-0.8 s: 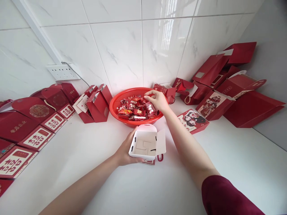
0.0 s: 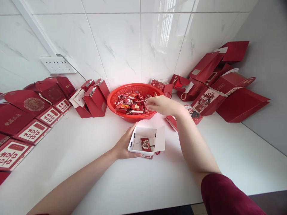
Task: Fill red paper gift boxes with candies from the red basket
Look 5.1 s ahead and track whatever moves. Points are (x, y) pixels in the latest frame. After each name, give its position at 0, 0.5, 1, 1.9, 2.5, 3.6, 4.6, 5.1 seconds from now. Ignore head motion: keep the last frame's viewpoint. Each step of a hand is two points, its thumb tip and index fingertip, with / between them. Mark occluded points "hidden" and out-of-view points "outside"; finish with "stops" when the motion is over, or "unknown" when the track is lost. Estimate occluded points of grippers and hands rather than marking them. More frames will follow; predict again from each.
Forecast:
red double-happiness gift box with cord handle: (143, 140) (142, 141) (143, 140) (142, 140) (143, 141) (142, 140) (143, 144) (146, 150)
long orange-red snack packet: hidden (128, 107) (144, 94) hidden hidden hidden (136, 102) (136, 102)
red candy packet with round white logo: hidden hidden hidden hidden hidden (144, 115) (147, 122) (146, 119)
left hand: (141, 157)/(137, 123) (141, 155)/(137, 122) (140, 155)/(138, 122) (140, 157)/(138, 123) (140, 157)/(137, 123) (140, 158)/(137, 122) (141, 161)/(136, 124) (142, 161)/(134, 132)
right hand: (149, 106)/(148, 109) (127, 108)/(124, 113) (147, 98)/(143, 96) (148, 113)/(141, 115) (145, 117)/(136, 113) (138, 100)/(137, 101) (143, 103)/(146, 109) (150, 119)/(152, 122)

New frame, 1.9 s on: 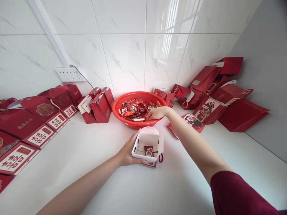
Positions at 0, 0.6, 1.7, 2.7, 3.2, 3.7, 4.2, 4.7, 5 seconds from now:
red double-happiness gift box with cord handle: (147, 148) (147, 148) (147, 147) (148, 151) (151, 158) (150, 153) stops
dark red candy packet with cream emblem: (149, 151) (149, 152) (150, 151) (150, 153) (152, 155) (153, 156) stops
red candy packet with round white logo: hidden hidden (148, 123) (152, 130) (151, 127) (152, 146) (144, 158) (144, 154) (144, 154)
left hand: (145, 164)/(143, 130) (145, 164)/(142, 130) (145, 166)/(142, 129) (146, 169)/(141, 131) (147, 169)/(140, 139) (148, 172)/(141, 133) (148, 174)/(143, 135) (147, 172)/(143, 133) (147, 172)/(143, 132)
right hand: (152, 121)/(145, 122) (148, 125)/(140, 120) (142, 107)/(142, 109) (149, 111)/(151, 117) (155, 127)/(157, 129) (156, 141)/(156, 146) (147, 114)/(145, 117) unknown

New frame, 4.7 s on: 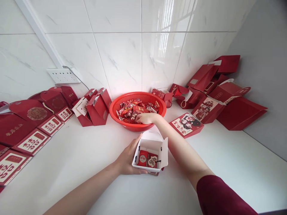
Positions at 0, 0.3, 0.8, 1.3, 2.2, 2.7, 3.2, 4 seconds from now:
red double-happiness gift box with cord handle: (149, 155) (149, 154) (149, 156) (147, 153) (145, 148) (147, 149) (150, 158) (149, 163)
dark red candy packet with cream emblem: (152, 161) (152, 161) (152, 161) (150, 158) (148, 152) (150, 154) hidden hidden
red candy packet with round white logo: (143, 158) (143, 158) (143, 159) (142, 157) (140, 152) (141, 153) hidden hidden
red and white snack packet: hidden hidden hidden hidden (140, 114) (153, 123) (149, 155) hidden

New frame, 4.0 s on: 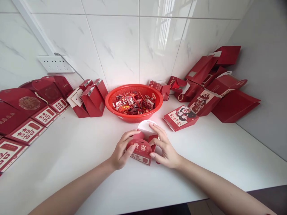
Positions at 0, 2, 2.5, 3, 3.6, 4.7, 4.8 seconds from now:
red double-happiness gift box with cord handle: (142, 149) hidden hidden (60, 102) stops
red double-happiness gift box with cord handle: (165, 92) (165, 92) (165, 92) (165, 92) (165, 89) (183, 43) (155, 76)
right hand: (149, 155)/(148, 147) (146, 158)/(137, 150) (145, 155)/(137, 147) (217, 93)/(218, 88) (165, 93)/(163, 90) (203, 70)/(194, 66) (198, 93)/(185, 95)

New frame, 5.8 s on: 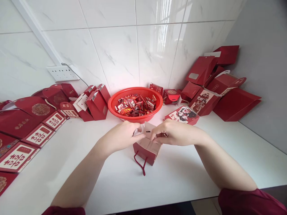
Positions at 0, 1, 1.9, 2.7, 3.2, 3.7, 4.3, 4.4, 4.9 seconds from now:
red double-happiness gift box with cord handle: (147, 147) (148, 151) (139, 145) (143, 140) (144, 141) (142, 139) (141, 138) (141, 137) (142, 134)
small orange-red candy packet: hidden hidden hidden hidden hidden hidden (136, 110) (139, 109) (145, 109)
left hand: (145, 135)/(140, 139) (140, 143)/(136, 147) (137, 133)/(141, 134) (141, 152)/(132, 123) (140, 153)/(134, 125) (139, 150)/(132, 124) (138, 148)/(132, 123) (138, 147)/(132, 123) (140, 144)/(134, 122)
right hand: (158, 141)/(152, 145) (154, 137)/(157, 137) (144, 156)/(139, 126) (145, 133)/(137, 117) (132, 116)/(131, 117) (122, 118)/(126, 116) (135, 114)/(133, 114) (138, 111)/(136, 112) (144, 102)/(145, 102)

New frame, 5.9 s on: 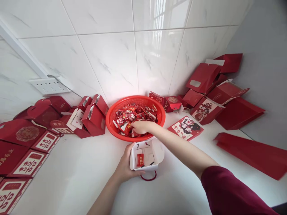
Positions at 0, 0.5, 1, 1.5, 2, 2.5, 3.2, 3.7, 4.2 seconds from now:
red double-happiness gift box with cord handle: (144, 156) (143, 155) (145, 161) (145, 162) (144, 159) (144, 160) (145, 161) (145, 168) (149, 167)
small orange-red candy packet: (140, 159) (139, 157) (139, 160) (140, 162) (140, 160) (140, 160) (140, 161) (139, 167) hidden
long red candy packet with white lettering: (131, 127) (131, 128) (145, 162) (147, 163) (148, 160) (147, 161) (147, 162) hidden hidden
red patterned candy packet: hidden hidden hidden hidden (129, 113) (128, 112) (129, 106) (148, 167) (149, 170)
left hand: (144, 172)/(134, 142) (143, 172)/(135, 142) (132, 170)/(130, 145) (125, 116)/(125, 112) (133, 123)/(130, 109) (129, 105)/(131, 112) (128, 101)/(132, 100) (133, 150)/(137, 148) (126, 157)/(135, 147)
right hand: (134, 134)/(132, 134) (136, 133)/(130, 130) (146, 165)/(142, 158) (151, 186)/(143, 171) (150, 177)/(142, 170) (150, 177)/(143, 170) (150, 178)/(143, 171) (152, 184)/(146, 179) (172, 171)/(164, 155)

